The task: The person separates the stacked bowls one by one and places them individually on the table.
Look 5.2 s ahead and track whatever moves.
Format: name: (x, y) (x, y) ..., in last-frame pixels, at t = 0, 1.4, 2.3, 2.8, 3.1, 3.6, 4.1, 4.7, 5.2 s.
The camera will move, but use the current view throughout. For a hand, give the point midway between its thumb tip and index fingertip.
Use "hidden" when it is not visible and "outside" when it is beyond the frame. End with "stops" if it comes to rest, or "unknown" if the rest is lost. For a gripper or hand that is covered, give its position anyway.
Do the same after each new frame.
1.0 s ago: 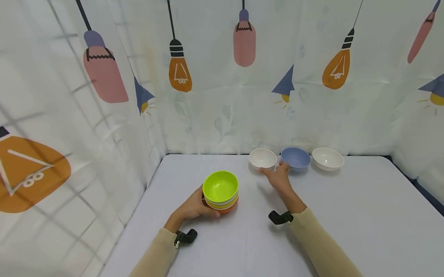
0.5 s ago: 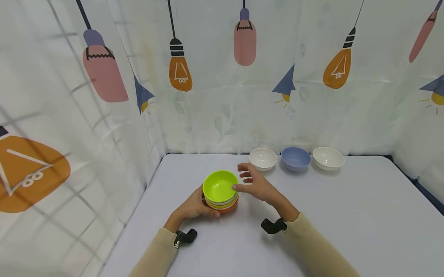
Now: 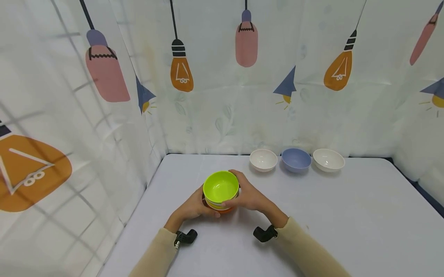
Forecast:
lime green bowl: (221, 188) (221, 187) (223, 182) (232, 174) (241, 171) (276, 176) (307, 184) (329, 186) (340, 187)
right hand: (218, 188) (216, 189) (219, 183) (227, 176) (237, 173) (271, 178) (304, 185) (329, 189) (341, 190)

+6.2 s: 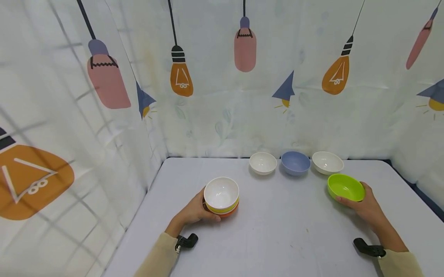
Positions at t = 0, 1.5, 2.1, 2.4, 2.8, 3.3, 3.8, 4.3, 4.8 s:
right hand: (348, 192) (349, 190) (348, 183) (333, 180) (283, 192) (237, 201) (226, 197) (219, 195) (217, 196)

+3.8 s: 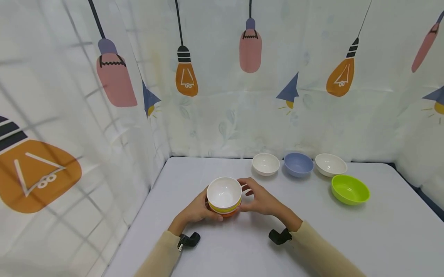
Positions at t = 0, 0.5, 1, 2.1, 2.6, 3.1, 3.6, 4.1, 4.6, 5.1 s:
white bowl: (224, 193) (224, 193) (225, 193) (234, 187) (246, 185) (266, 189) (284, 191) (295, 193) (301, 191) (304, 192)
right hand: (229, 196) (222, 194) (220, 195) (229, 189) (242, 188) (262, 192) (279, 194) (291, 195) (298, 193) (300, 193)

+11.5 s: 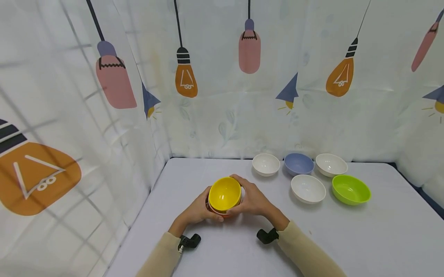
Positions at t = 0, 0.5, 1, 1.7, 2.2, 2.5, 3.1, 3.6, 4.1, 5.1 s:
yellow bowl: (225, 194) (228, 189) (236, 182) (253, 183) (263, 187) (265, 190) (267, 189) stops
right hand: (220, 195) (224, 188) (232, 183) (250, 185) (259, 189) (261, 192) (263, 192) (264, 191) stops

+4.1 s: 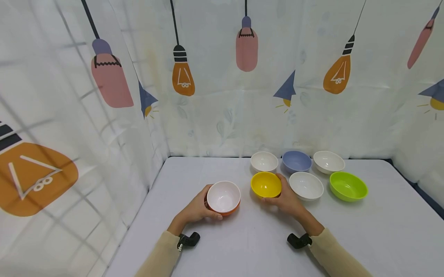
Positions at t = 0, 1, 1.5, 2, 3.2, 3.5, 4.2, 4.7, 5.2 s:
pale pink bowl: (224, 197) (224, 197) (224, 197) (224, 197) (222, 197) (222, 196) (223, 194) (227, 188) (233, 182)
orange bowl: (226, 214) (226, 214) (226, 214) (226, 214) (226, 214) (226, 214) (226, 214) (218, 204) (219, 198)
right hand: (264, 188) (264, 187) (264, 186) (260, 185) (218, 198) (219, 198) (218, 197) (223, 191) (228, 185)

